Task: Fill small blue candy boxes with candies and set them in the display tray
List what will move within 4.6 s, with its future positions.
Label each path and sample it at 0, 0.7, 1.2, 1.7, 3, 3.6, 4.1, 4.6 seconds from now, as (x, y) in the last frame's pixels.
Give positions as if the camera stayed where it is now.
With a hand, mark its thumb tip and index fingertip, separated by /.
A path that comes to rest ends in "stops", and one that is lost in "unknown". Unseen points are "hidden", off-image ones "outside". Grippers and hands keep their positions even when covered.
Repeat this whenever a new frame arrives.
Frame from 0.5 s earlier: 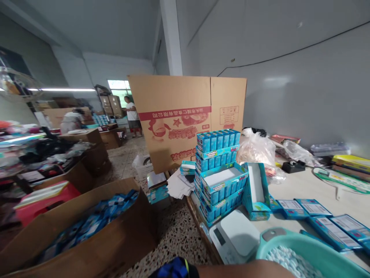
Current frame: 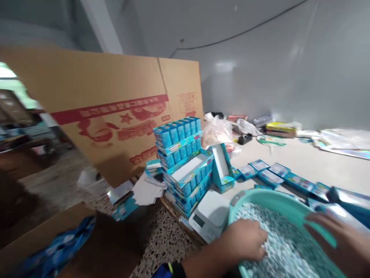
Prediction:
small blue candy box: hidden (321, 203) (286, 207) (278, 226) (270, 193) (265, 196) (268, 200) (268, 200)
left hand: (269, 258)/(260, 245) (270, 254)/(266, 246) (264, 206)/(257, 194) (283, 266)/(280, 207) (286, 218)/(265, 177) (279, 210)/(264, 182) (279, 215)/(270, 196) (276, 214)/(271, 196)

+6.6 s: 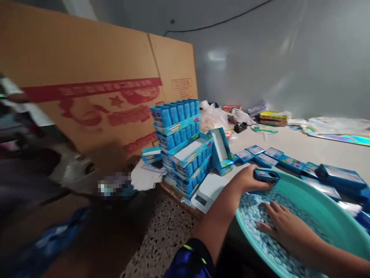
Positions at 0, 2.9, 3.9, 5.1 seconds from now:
small blue candy box: (265, 179) (263, 179) (268, 186) (265, 187)
left hand: (275, 191)/(264, 175) (270, 192)/(261, 172) (274, 194)/(270, 179) (272, 194)/(268, 179)

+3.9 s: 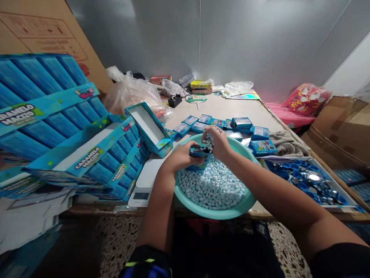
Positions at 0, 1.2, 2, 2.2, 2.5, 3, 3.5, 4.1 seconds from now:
right hand: (205, 128)/(208, 131) (204, 128)/(202, 143) (203, 131)/(200, 136) (203, 137)/(202, 134) (202, 145)/(203, 147) (199, 140)/(202, 149) (200, 142)/(204, 150) (200, 146)/(201, 151)

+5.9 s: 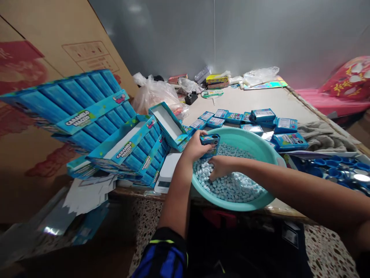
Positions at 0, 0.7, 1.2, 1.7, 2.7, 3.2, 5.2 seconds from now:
small blue candy box: (210, 144) (216, 150) (216, 151) (216, 156) (215, 156) (214, 155) (196, 139)
left hand: (214, 145)/(207, 135) (221, 154)/(221, 143) (221, 155)/(221, 141) (220, 157)/(219, 150) (220, 158)/(220, 148) (219, 158)/(219, 147) (204, 141)/(194, 132)
right hand: (210, 181)/(211, 171) (219, 125)/(224, 126) (223, 121)/(225, 127) (212, 140)/(215, 147) (219, 147)/(219, 150) (220, 147)/(214, 148) unknown

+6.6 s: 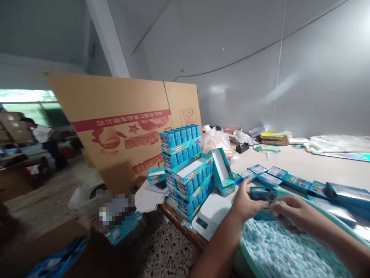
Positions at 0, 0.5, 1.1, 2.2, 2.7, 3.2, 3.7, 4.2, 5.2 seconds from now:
small blue candy box: (262, 199) (272, 217) (273, 217) (268, 217) (268, 218) (269, 220) (268, 220) (272, 218) (270, 215)
handful of blue and white candies: hidden (294, 192) (285, 198) hidden hidden hidden hidden hidden hidden
left hand: (273, 210)/(254, 181) (278, 221)/(277, 200) (276, 220)/(280, 204) (267, 204)/(270, 195) (266, 205)/(270, 196) (266, 207)/(272, 200) (267, 206)/(276, 203) (278, 223)/(275, 204) (274, 218)/(272, 199)
right hand: (265, 206)/(276, 219) (289, 177)/(288, 183) (284, 179)/(283, 187) (268, 198)/(270, 201) (279, 207)/(277, 209) (275, 207)/(276, 208) (274, 207)/(271, 206) (285, 209)/(280, 211) (279, 210)/(276, 202)

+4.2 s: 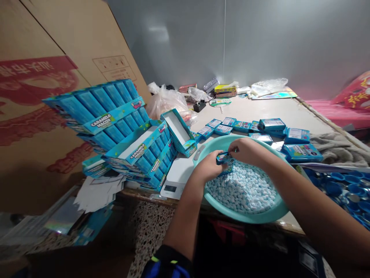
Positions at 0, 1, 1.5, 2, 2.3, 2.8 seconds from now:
small blue candy box: (224, 162) (223, 160) (189, 153) (174, 170) (178, 164) (178, 164)
left hand: (229, 166)/(226, 152) (225, 163)/(223, 149) (189, 158)/(185, 151) (176, 179)/(164, 173) (149, 199)/(144, 199) (154, 195)/(154, 195)

